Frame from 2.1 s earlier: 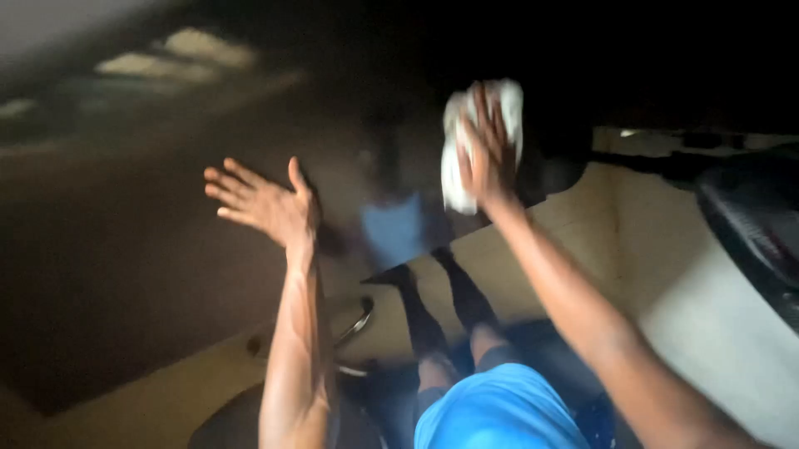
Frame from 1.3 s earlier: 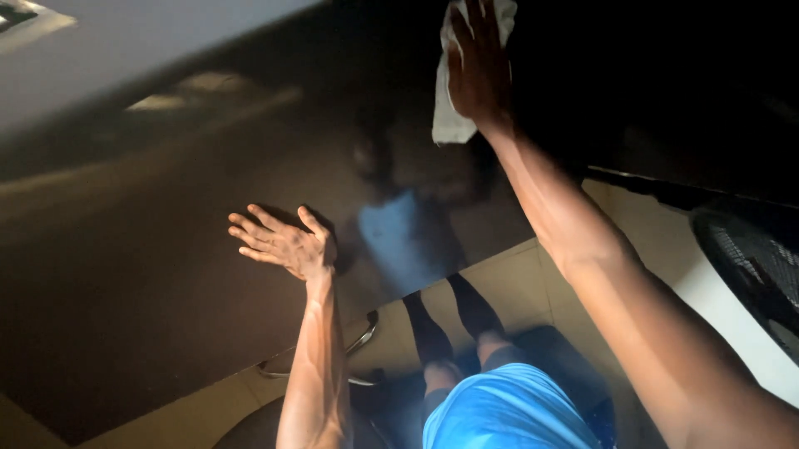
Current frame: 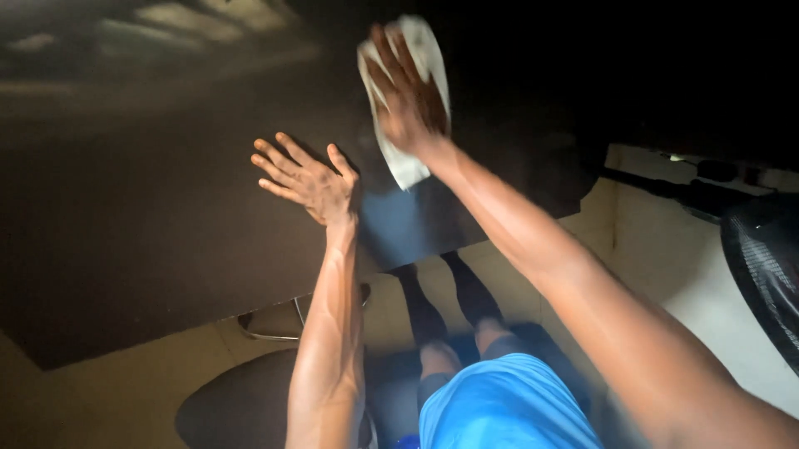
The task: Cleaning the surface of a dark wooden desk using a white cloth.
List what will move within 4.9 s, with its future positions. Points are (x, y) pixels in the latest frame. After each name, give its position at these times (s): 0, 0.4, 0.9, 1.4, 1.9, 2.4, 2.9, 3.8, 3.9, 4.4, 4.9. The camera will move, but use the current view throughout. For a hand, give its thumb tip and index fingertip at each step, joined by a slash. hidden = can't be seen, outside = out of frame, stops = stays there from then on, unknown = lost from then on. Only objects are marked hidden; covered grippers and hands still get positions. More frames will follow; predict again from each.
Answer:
white cloth: (404, 97) (418, 162) (432, 233) (474, 62) (488, 184) (396, 49) (484, 134) (521, 160) (558, 160) (388, 174) (331, 57)
left hand: (330, 145)/(275, 135) (331, 143)/(272, 135) (320, 193)/(295, 165) (318, 218)/(302, 184) (317, 219)/(300, 186) (321, 216)/(305, 182) (310, 211)/(295, 175) (309, 206)/(294, 172) (307, 207)/(293, 172) (305, 209)/(277, 184) (307, 214)/(278, 189)

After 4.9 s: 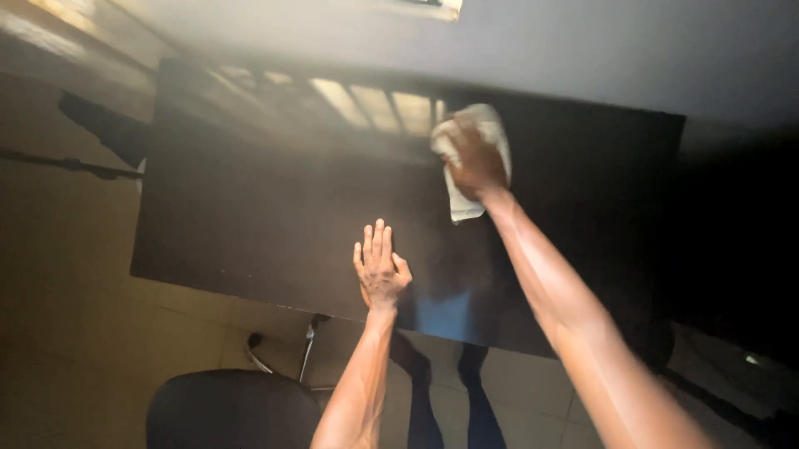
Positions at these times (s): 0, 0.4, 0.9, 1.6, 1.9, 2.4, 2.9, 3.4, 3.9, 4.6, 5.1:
white cloth: (472, 156) (511, 319) (578, 182) (478, 285) (578, 278) (476, 133) (361, 187) (572, 152) (522, 285) (463, 296) (614, 249)
right hand: (444, 169)/(436, 144) (495, 330)/(483, 302) (551, 168)/(570, 144) (468, 306)/(452, 279) (560, 276)/(562, 247) (457, 122)/(459, 96) (354, 215)/(327, 188) (544, 145)/(566, 122) (505, 309)/(500, 279) (445, 320)/(448, 287) (578, 233)/(611, 220)

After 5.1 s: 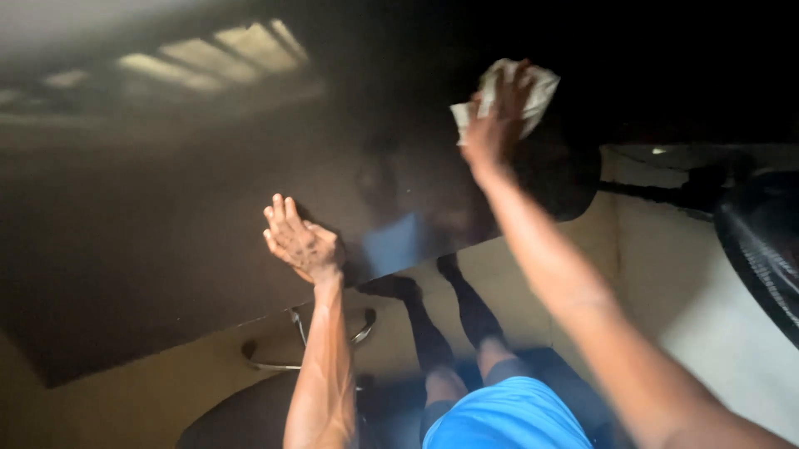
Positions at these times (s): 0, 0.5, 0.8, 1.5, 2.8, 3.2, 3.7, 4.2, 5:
white cloth: (509, 102) (482, 175) (500, 60) (499, 51) (353, 87) (407, 223) (506, 61) (399, 15) (248, 147)
right hand: (470, 103)/(494, 73) (465, 201)/(458, 177) (479, 77)/(478, 45) (460, 54)/(494, 24) (338, 103)/(333, 60) (402, 248)/(385, 225) (486, 68)/(482, 32) (374, 26)/outside (253, 171)/(222, 157)

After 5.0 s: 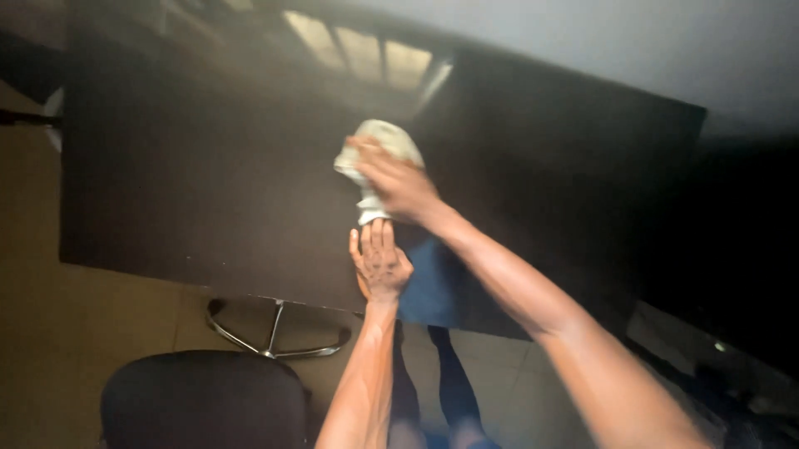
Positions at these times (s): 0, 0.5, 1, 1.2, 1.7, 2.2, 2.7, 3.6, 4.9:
white cloth: (380, 165) (576, 298) (537, 196) (538, 198) (597, 304) (491, 250) (636, 249) (622, 231) (478, 269)
left hand: (394, 247)/(387, 215) (390, 246)/(384, 212) (385, 247)/(380, 219) (386, 250)/(382, 221) (434, 298)/(383, 227) (427, 308)/(372, 231) (427, 307)/(370, 234) (418, 311)/(376, 232) (410, 303)/(369, 232)
right hand: (370, 184)/(357, 162) (552, 293)/(570, 270) (486, 209)/(517, 168) (500, 201)/(524, 166) (567, 304)/(582, 279) (479, 265)/(494, 242) (610, 244)/(631, 218) (595, 223)/(616, 202) (459, 289)/(468, 253)

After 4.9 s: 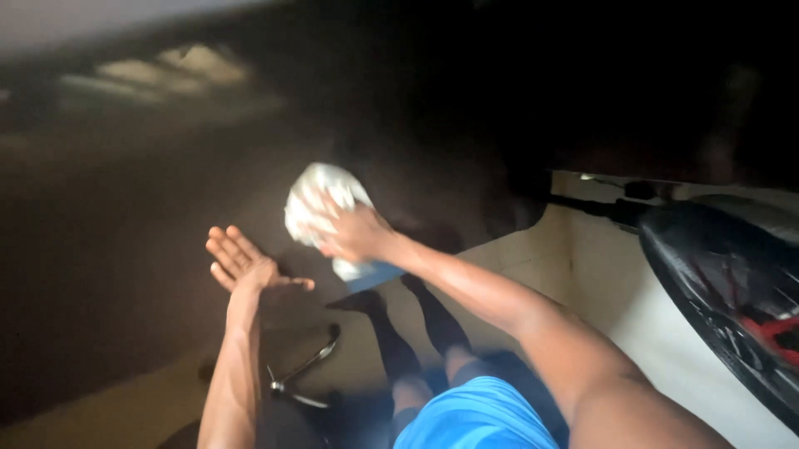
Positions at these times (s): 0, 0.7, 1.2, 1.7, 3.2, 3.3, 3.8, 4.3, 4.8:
white cloth: (330, 215) (472, 33) (458, 22) (504, 182) (502, 199) (490, 177) (435, 20) (331, 186) (455, 62)
left hand: (313, 273)/(233, 233) (335, 260)/(255, 227) (329, 248)/(253, 223) (302, 258)/(241, 228) (322, 265)/(233, 234) (317, 268)/(233, 235) (326, 268)/(242, 230) (335, 274)/(253, 225) (333, 244)/(258, 214)
right hand: (324, 241)/(310, 206) (457, 44)/outside outside (490, 185)/(511, 160) (479, 207)/(490, 172) (465, 185)/(477, 146) (391, 5)/outside (310, 220)/(291, 181) (415, 54)/(435, 14)

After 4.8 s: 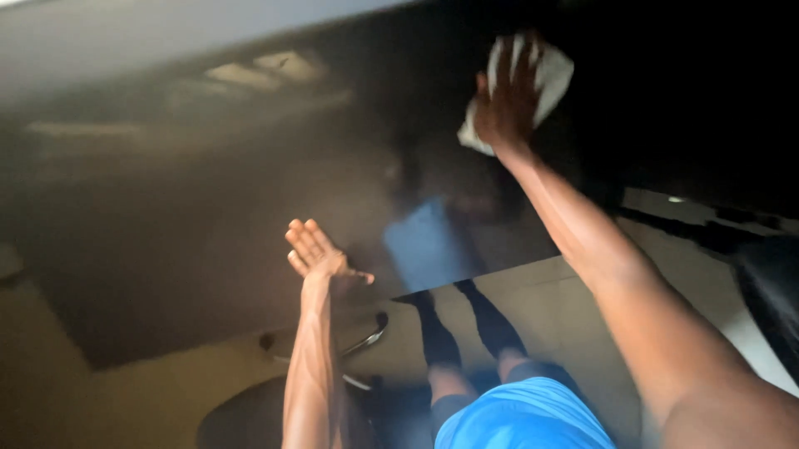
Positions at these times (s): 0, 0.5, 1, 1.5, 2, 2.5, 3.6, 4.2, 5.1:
white cloth: (522, 90) (354, 154) (558, 203) (373, 166) (549, 163) (305, 196) (205, 236) (541, 165) (188, 236)
left hand: (374, 259)/(306, 225) (385, 271)/(317, 221) (384, 274)/(313, 221) (381, 267)/(311, 212) (233, 297)/(142, 314) (234, 296)/(143, 305) (242, 297)/(143, 301) (248, 293)/(159, 297) (256, 310)/(155, 302)
right hand: (481, 79)/(507, 40) (331, 183)/(312, 145) (533, 215)/(529, 185) (345, 179)/(334, 139) (526, 171)/(518, 137) (270, 215)/(269, 164) (183, 264)/(151, 237) (518, 159)/(528, 129) (186, 271)/(142, 251)

